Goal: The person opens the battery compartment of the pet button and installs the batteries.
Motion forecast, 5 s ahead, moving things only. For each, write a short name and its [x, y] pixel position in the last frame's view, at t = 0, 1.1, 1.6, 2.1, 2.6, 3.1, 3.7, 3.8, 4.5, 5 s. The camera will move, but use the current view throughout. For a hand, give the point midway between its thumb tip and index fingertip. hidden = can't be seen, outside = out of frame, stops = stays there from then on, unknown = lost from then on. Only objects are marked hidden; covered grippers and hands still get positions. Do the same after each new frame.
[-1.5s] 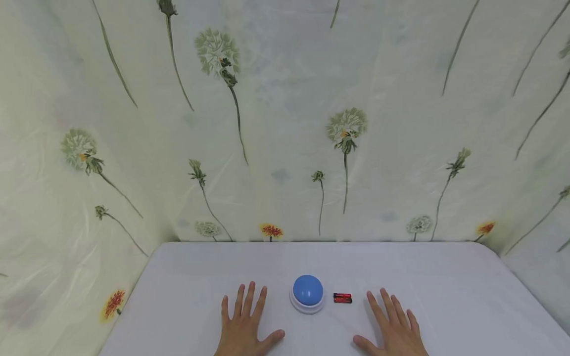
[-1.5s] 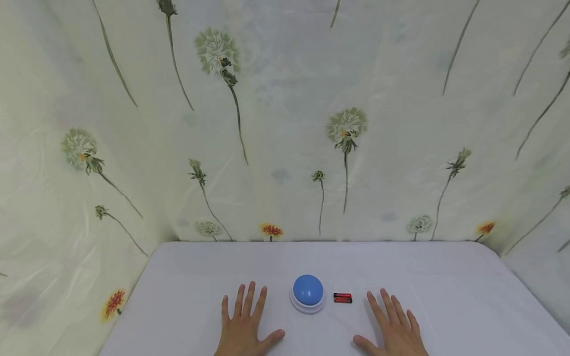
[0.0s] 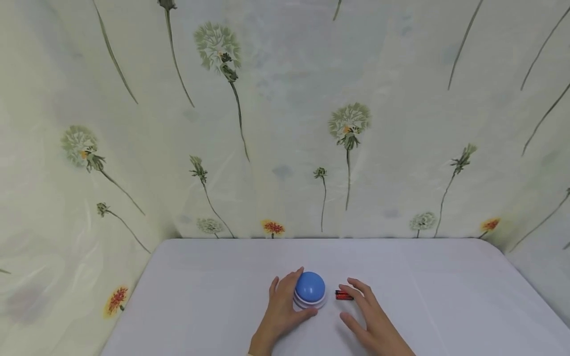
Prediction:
blue and white pet button: [310, 291] [305, 286] [307, 288] [307, 287] [308, 292] [308, 299] stops
left hand: [320, 285] [315, 276] [316, 277] [313, 278] [307, 279] [312, 293] stops
right hand: [349, 295] [333, 287] [327, 289] [326, 287] [330, 282] [329, 283] [325, 288] [325, 288] [324, 297] [325, 297]

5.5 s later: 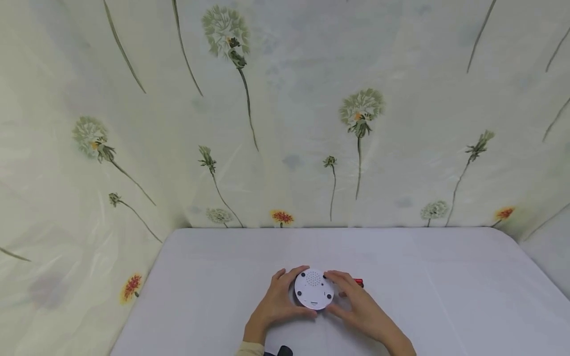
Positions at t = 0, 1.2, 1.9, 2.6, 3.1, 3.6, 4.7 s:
white battery cover: [314, 296] [310, 293] [310, 293] [311, 295] [311, 294] [311, 292] [339, 306]
right hand: [335, 286] [325, 292] [327, 297] [325, 297] [324, 294] [327, 293] [356, 309]

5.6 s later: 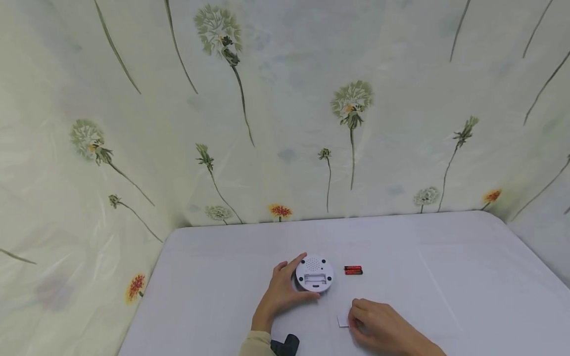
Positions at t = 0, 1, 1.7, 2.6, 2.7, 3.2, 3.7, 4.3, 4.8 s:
red and black battery: [354, 273] [354, 273] [356, 270] [354, 272] [354, 271] [351, 270] [347, 268] [338, 269] [331, 272]
right hand: [361, 320] [365, 270] [363, 270] [365, 271] [364, 270] [363, 269] [358, 267] [348, 268] [342, 271]

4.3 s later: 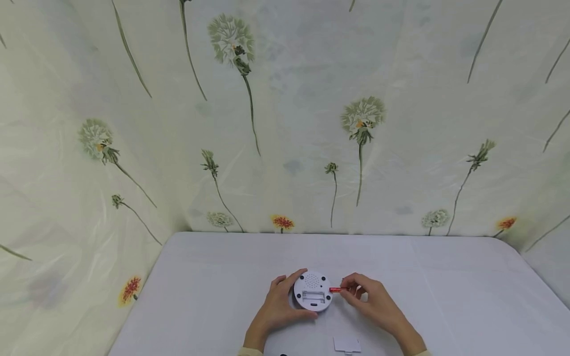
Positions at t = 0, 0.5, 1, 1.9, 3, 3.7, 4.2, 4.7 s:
red and black battery: [338, 290] [332, 292] [327, 297] [322, 296] [314, 296] stops
right hand: [349, 287] [343, 290] [338, 292] [333, 293] [326, 293] stops

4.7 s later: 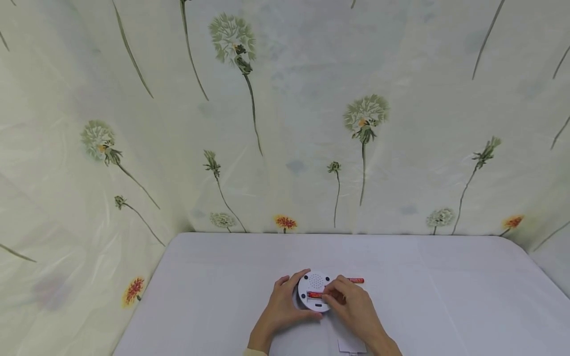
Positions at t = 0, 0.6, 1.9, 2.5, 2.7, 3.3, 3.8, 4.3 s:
red and black battery: [356, 281] [356, 281] [356, 281] [356, 279] [356, 282] [355, 282] [354, 280] [344, 280]
right hand: [333, 291] [333, 292] [366, 271] [362, 276] [362, 278] [362, 279] [361, 276] [352, 278]

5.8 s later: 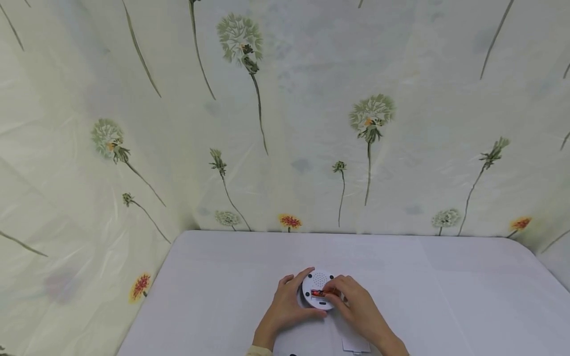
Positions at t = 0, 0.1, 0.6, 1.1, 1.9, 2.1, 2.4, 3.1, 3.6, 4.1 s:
right hand: [335, 289] [333, 290] [329, 291] [328, 293] [328, 293] [328, 293] [328, 278] stops

